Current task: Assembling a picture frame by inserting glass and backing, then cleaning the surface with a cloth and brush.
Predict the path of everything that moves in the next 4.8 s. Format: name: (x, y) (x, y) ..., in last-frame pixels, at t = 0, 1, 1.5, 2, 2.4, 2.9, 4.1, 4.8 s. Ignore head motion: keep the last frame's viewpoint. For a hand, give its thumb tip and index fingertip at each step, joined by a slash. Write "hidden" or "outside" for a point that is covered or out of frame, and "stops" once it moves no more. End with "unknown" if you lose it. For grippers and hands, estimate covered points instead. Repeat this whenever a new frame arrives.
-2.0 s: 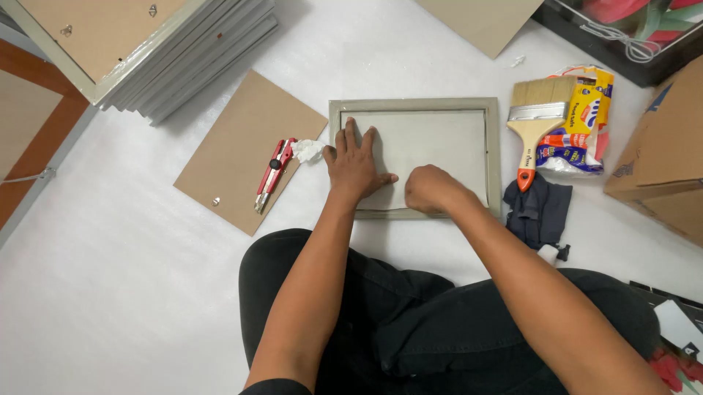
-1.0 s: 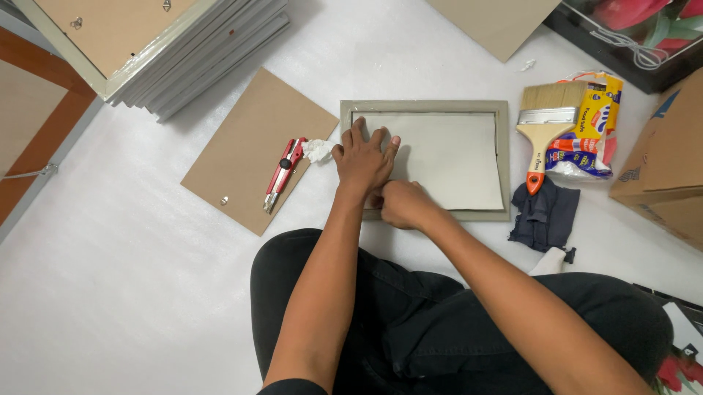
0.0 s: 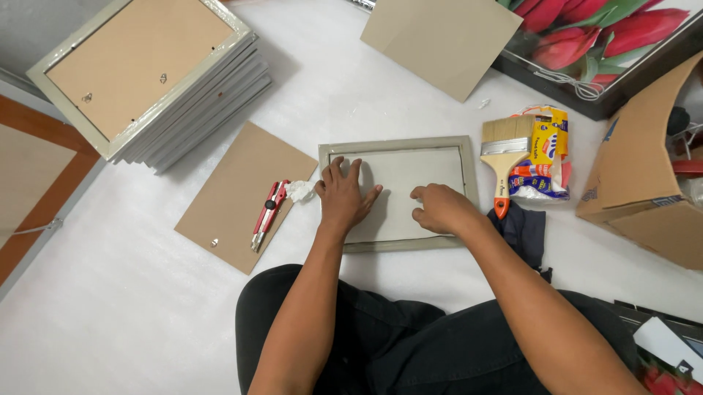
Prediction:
left hand: (380, 187)/(359, 163) (339, 118)/(334, 101) (347, 135)/(348, 130) (345, 119)/(338, 97) (346, 112)/(343, 112) (343, 117)/(336, 91) (340, 116)/(334, 114) (337, 115)/(327, 106)
right hand: (419, 211)/(417, 199) (412, 206)/(416, 201) (411, 208)/(417, 205) (411, 210)/(420, 214) stops

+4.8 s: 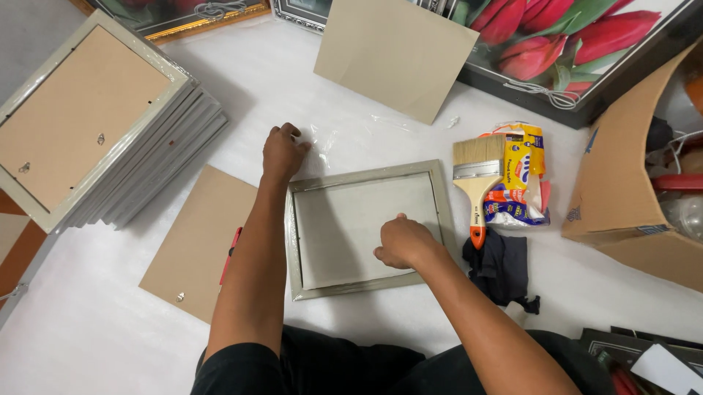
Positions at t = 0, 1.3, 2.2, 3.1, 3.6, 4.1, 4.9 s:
clear plastic sheet: (369, 136) (374, 249) (370, 245) (369, 242) stops
left hand: (307, 147)/(296, 137) (365, 309)/(345, 243) (377, 306)/(356, 250) (349, 259)/(328, 212) (359, 267)/(358, 267) (361, 280)/(355, 280) (323, 267)/(318, 264)
right hand: (383, 251)/(396, 257) (411, 241)/(414, 219) (386, 236)/(400, 198) (404, 250)/(406, 204) (409, 270)/(413, 270) (401, 275)/(399, 276) (433, 263)/(440, 269)

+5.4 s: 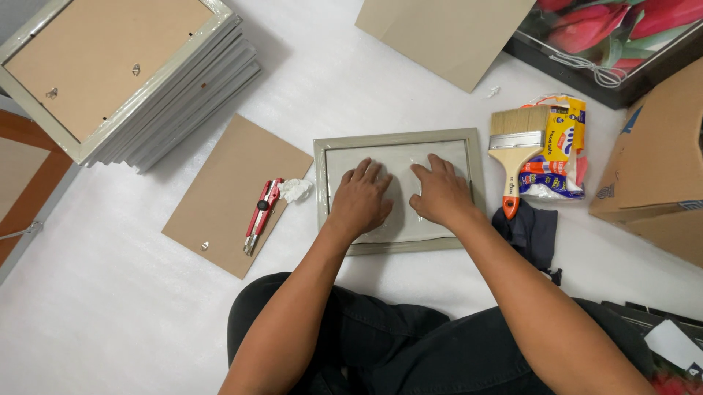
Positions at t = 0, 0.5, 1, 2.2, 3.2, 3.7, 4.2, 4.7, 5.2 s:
beige cardboard sheet: (446, 27) (446, 27) (455, 6) (493, 69) (378, 60) stops
red utility knife: (261, 214) (261, 214) (261, 214) (261, 214) (261, 214) (275, 191) (287, 234) stops
brown backing board: (237, 194) (237, 194) (237, 194) (237, 194) (237, 194) (237, 194) (234, 187) (235, 188) (214, 191)
left hand: (388, 201)/(388, 177) (393, 201)/(394, 177) (466, 109)/(435, 72) (426, 187)/(382, 137) (370, 149)/(355, 136) (277, 202)/(259, 185) (250, 191)/(237, 185) (231, 220)/(187, 241) (161, 232)/(174, 231)
right hand: (416, 197)/(417, 168) (415, 188)/(418, 169) (470, 129)/(475, 105) (448, 121)/(440, 119) (426, 137)/(422, 137) (418, 135)/(415, 135) (413, 147)/(410, 143) (397, 181)/(399, 167) (406, 203)/(404, 187)

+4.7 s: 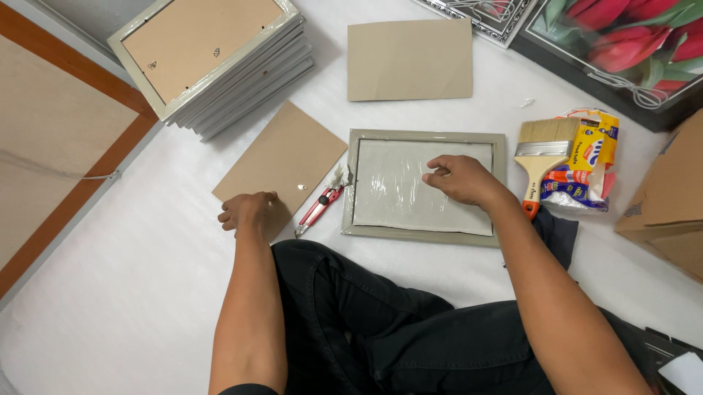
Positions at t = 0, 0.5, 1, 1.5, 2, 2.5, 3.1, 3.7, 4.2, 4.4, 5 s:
brown backing board: (280, 168) (262, 166) (361, 126) (446, 141) (442, 147) (439, 156) (435, 178) (433, 181) stops
left hand: (271, 196)/(231, 209) (213, 195)/(223, 197) (274, 124)/(278, 138) (375, 131)/(374, 124) (375, 138)/(372, 126) (371, 152)/(366, 136) (363, 174)/(365, 134) (360, 176)/(370, 145) (367, 175)/(368, 140) (374, 178)/(383, 138) (403, 196)/(400, 149)
right hand: (426, 180)/(432, 169) (433, 203)/(434, 189) (482, 117)/(501, 90) (502, 155)/(526, 130) (496, 168)/(534, 117) (494, 174)/(521, 136) (494, 191)/(516, 165) (497, 192)/(509, 171) (501, 192)/(506, 179) (479, 189)/(489, 155) (467, 188)/(484, 151)

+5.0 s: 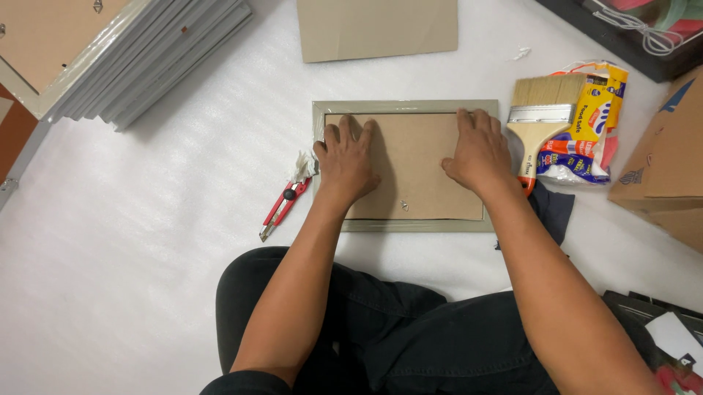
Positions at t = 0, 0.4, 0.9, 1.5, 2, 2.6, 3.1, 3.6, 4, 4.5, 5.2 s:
paintbrush with orange-tipped handle: (537, 127) (537, 127) (537, 127) (537, 127) (537, 127) (537, 127) (537, 127) (537, 127) (545, 121) (460, 129) (440, 219)
left hand: (376, 178)/(367, 123) (368, 170)/(366, 129) (357, 220)/(372, 140) (363, 215)/(373, 138) (366, 211)/(372, 138) (363, 172)/(347, 156) (341, 170)/(322, 164) (342, 157)/(318, 155) (345, 154)/(318, 150) (339, 151)/(321, 132) (342, 147)/(320, 129)
right hand: (446, 163)/(463, 117) (441, 170)/(465, 118) (443, 165)/(461, 110) (443, 163)/(463, 106) (442, 163)/(459, 109) (468, 169)/(483, 138) (497, 165)/(518, 152) (486, 160)/(513, 148) (512, 150)/(532, 132) (465, 133)/(464, 126) (453, 220)/(448, 201)

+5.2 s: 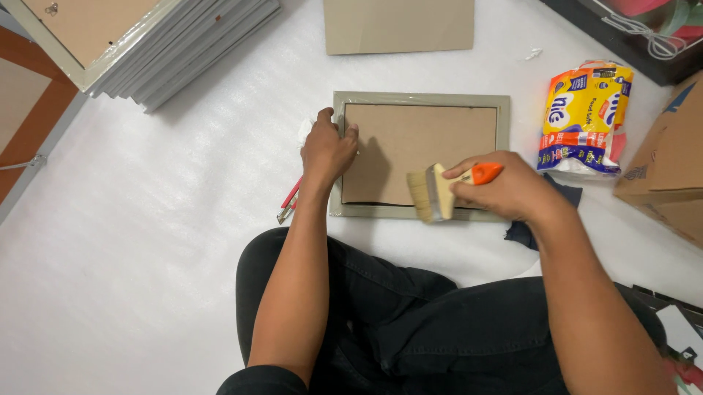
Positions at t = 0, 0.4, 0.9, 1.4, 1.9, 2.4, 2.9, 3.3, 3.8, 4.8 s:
paintbrush with orange-tipped handle: (447, 190) (535, 182) (500, 174) (514, 124) (502, 120) (410, 139) (372, 117) (343, 152) (352, 180) (391, 147)
left hand: (350, 129)/(328, 113) (357, 130)/(330, 114) (364, 134)/(336, 120) (366, 136)/(339, 121) (373, 145)/(352, 124) (417, 165)/(410, 112) (381, 120)/(366, 90) (339, 163)/(341, 144) (342, 183)/(333, 184) (401, 150)/(395, 120)
right hand: (457, 196)/(451, 181) (542, 161)/(565, 176) (507, 142)/(522, 158) (537, 97)/(545, 121) (500, 114)/(511, 117) (405, 172)/(405, 143) (428, 187)/(432, 168) (428, 184)/(432, 167) (427, 187)/(431, 169) (407, 165)/(420, 111)

